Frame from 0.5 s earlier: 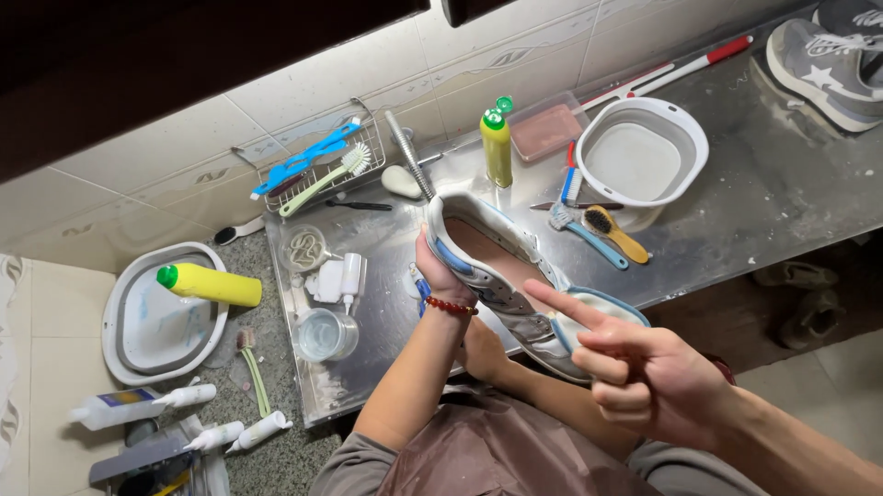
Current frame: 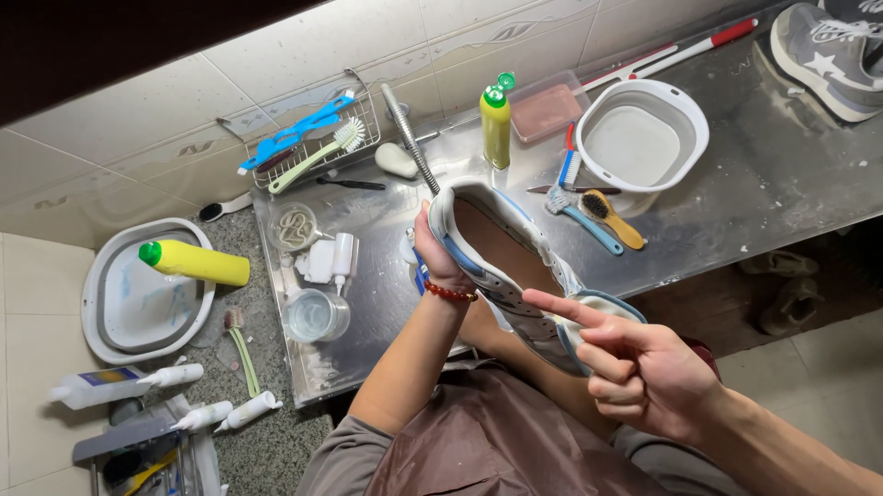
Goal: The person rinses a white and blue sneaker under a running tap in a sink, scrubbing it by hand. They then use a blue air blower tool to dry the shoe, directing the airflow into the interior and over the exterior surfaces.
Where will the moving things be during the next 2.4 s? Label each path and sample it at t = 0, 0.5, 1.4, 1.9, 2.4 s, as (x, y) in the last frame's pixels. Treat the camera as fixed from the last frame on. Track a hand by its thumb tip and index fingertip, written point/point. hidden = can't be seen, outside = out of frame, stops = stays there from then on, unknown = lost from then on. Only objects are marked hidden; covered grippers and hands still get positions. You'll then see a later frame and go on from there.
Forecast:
white and blue sneaker: (510, 282) (503, 284) (506, 288) (481, 303) (464, 309)
left hand: (421, 203)/(458, 189) (419, 207)/(452, 195) (419, 207)/(450, 195) (386, 232)/(425, 219) (369, 252)/(407, 240)
right hand: (590, 334)/(531, 298) (568, 312)/(508, 287) (585, 293)/(527, 273) (527, 260)/(514, 257) (482, 280)/(476, 279)

